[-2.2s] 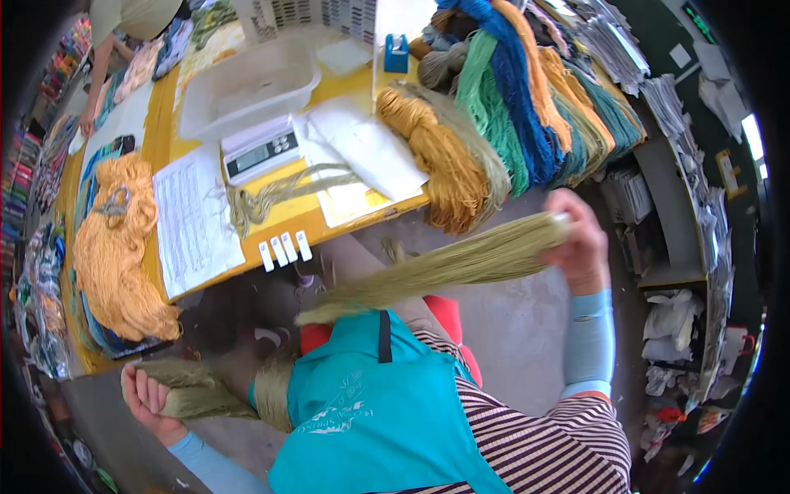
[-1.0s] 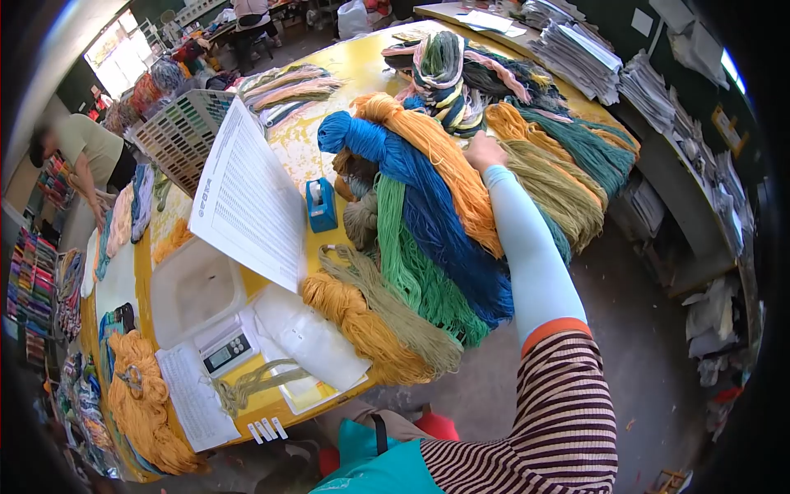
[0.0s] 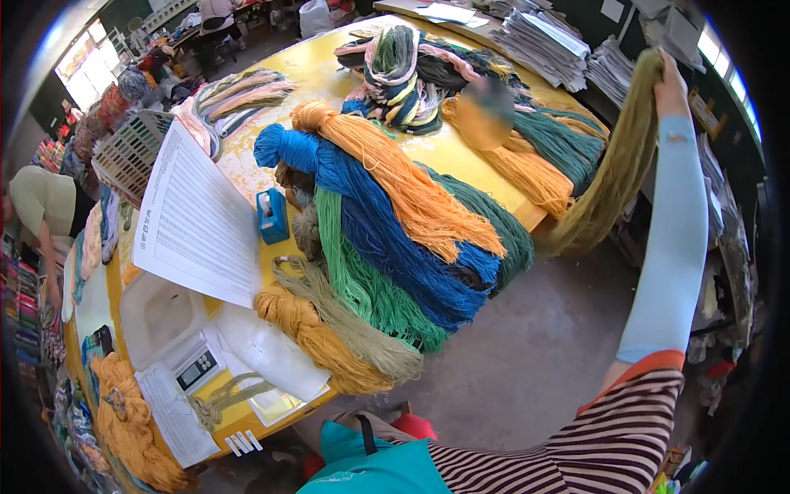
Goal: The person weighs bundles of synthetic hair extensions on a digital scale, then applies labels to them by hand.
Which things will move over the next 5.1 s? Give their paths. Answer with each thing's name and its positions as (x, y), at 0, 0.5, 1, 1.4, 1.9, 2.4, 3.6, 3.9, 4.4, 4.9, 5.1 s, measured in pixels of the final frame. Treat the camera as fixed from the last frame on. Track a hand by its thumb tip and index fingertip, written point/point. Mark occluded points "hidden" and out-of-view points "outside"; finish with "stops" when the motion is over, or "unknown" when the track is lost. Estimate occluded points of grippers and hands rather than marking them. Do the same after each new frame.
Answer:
slim olive hair bundle with label: (517, 146) (535, 133) (518, 184) stops
thick olive hair bundle: hidden outside outside outside outside outside outside outside outside outside (298, 480)

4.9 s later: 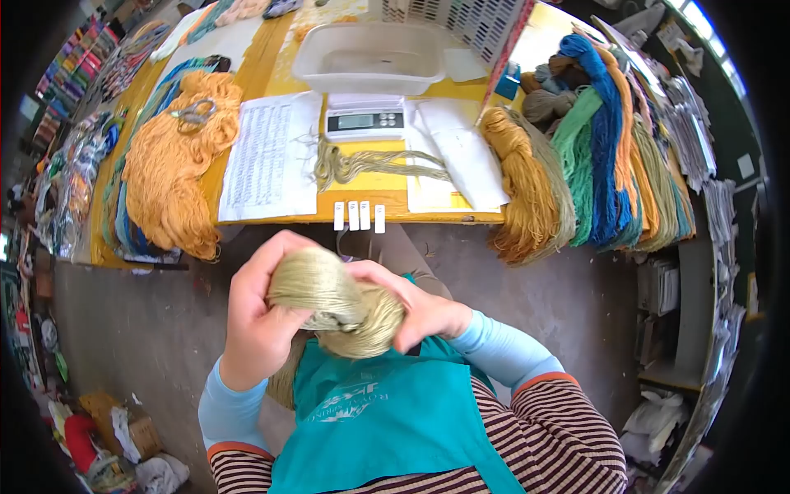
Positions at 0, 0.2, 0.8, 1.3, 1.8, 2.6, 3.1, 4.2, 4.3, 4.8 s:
thick olive hair bundle: (336, 303) (463, 264) (684, 170) (667, 192) (679, 223) (538, 138) (553, 174) stops
slim gray-green hair bundle with label: (552, 185) (552, 185) (552, 185) (543, 184) (571, 167) (477, 304) (399, 272) (394, 267) stops
thick gray-green hair bundle: (284, 380) (284, 380) (284, 380) hidden hidden hidden hidden (241, 349) (224, 345) (100, 285)
left hand: (317, 295)/(319, 263) (408, 259)/(408, 184) (402, 221)/(411, 215) (524, 117)/(517, 115) (592, 106)/(589, 108) (459, 289)/(491, 283) (312, 286)/(335, 270) (234, 368)/(222, 351) (218, 368)/(206, 347) (100, 343)/(102, 301)
right hand: (381, 349)/(335, 283) (497, 294)/(477, 231) (698, 172)/(683, 161) (680, 193)/(673, 168) (696, 211)/(682, 192) (551, 140)/(551, 127) (452, 291)/(448, 284) (262, 365)/(225, 326) (243, 370)/(207, 330) (101, 300)/(97, 299)

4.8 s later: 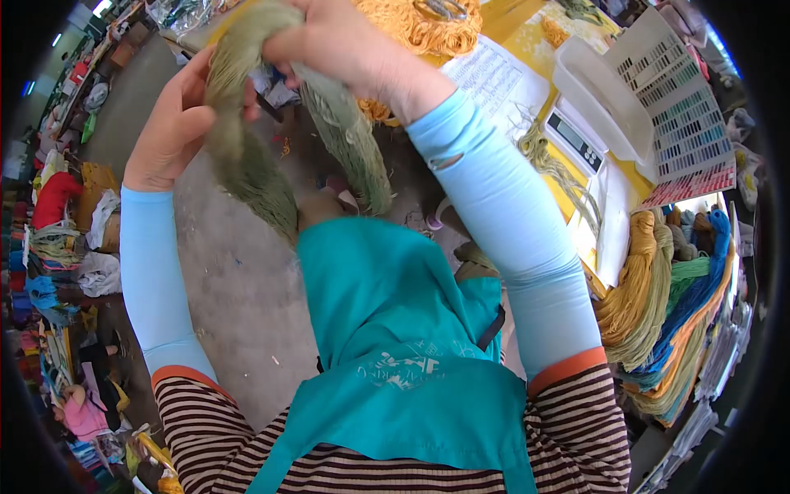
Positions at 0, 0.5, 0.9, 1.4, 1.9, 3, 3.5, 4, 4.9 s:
thick gray-green hair bundle: (253, 49) (233, 28) (297, 63) (324, 90) (328, 99) (309, 113) (389, 170) (417, 190) (411, 186)
right hand: (265, 57)/(254, 53) outside (369, 114)/(348, 73) (403, 113)/(377, 87) (413, 96)/(390, 100) (443, 151)/(429, 168) (455, 213)/(455, 198) (448, 218)/(451, 199) (449, 203)/(444, 207)

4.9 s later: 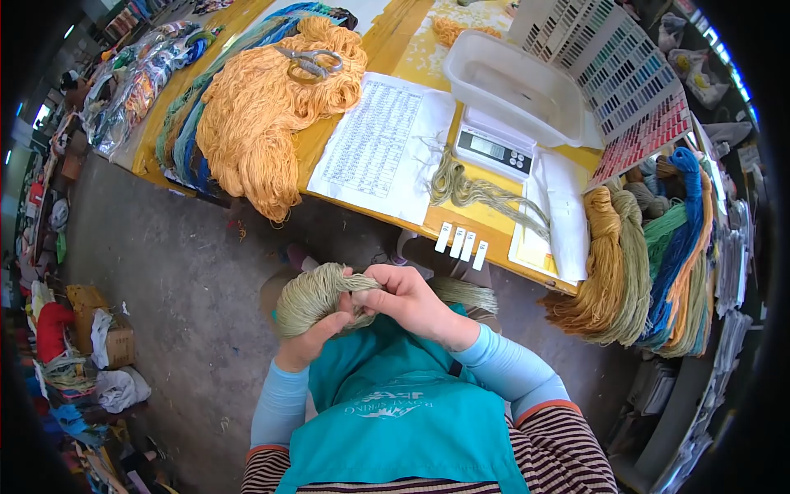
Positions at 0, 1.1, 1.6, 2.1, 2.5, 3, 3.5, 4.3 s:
thick gray-green hair bundle: (316, 299) hidden hidden (272, 318) (274, 315) (273, 313) (275, 312) (323, 293)
thin bunch of gray-green hair strands: hidden hidden hidden (525, 63) (508, 86) (518, 97) stops

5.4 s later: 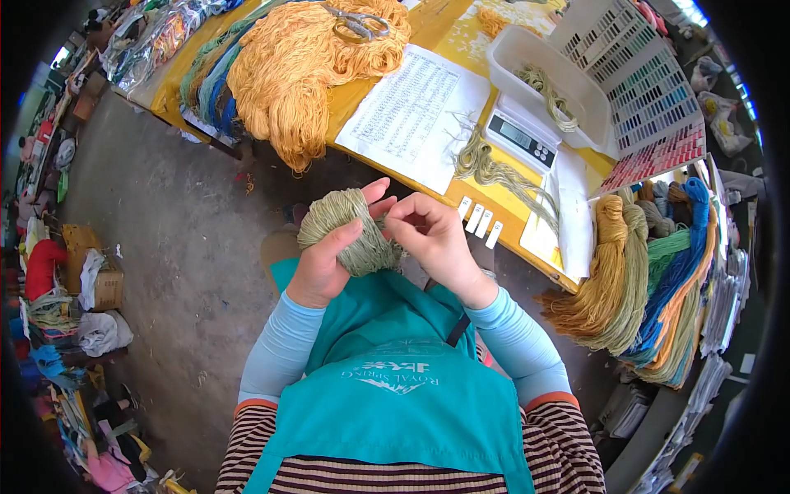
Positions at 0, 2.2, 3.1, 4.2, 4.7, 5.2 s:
thick gray-green hair bundle: (346, 231) hidden (279, 269) hidden (285, 296) (352, 263)
thin bunch of gray-green hair strands: hidden hidden (557, 89) hidden (420, 243) (398, 249)

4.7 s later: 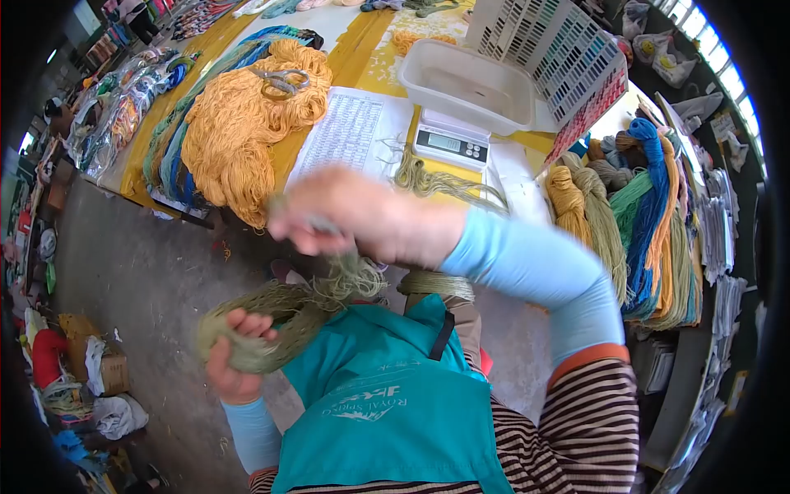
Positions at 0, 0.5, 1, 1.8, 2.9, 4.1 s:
thick gray-green hair bundle: (257, 333) (309, 296) (313, 287) (293, 292) (369, 300) (359, 295)
thin bunch of gray-green hair strands: (339, 259) (347, 274) (363, 266) (379, 254) hidden hidden
translucent white sheet: (521, 185) (521, 185) (521, 185) (521, 185) (521, 185) (546, 175)
left hand: (217, 343)/(237, 313) (315, 286)/(332, 259) (332, 281)/(335, 261) (233, 291)/(251, 261) (394, 321)/(399, 313) (371, 305)/(375, 307)
right hand: (275, 220)/(280, 237) (334, 284)/(346, 299) (353, 275)/(349, 272) (375, 265)/(375, 268) (389, 288)/(383, 269) (570, 221)/(571, 194)

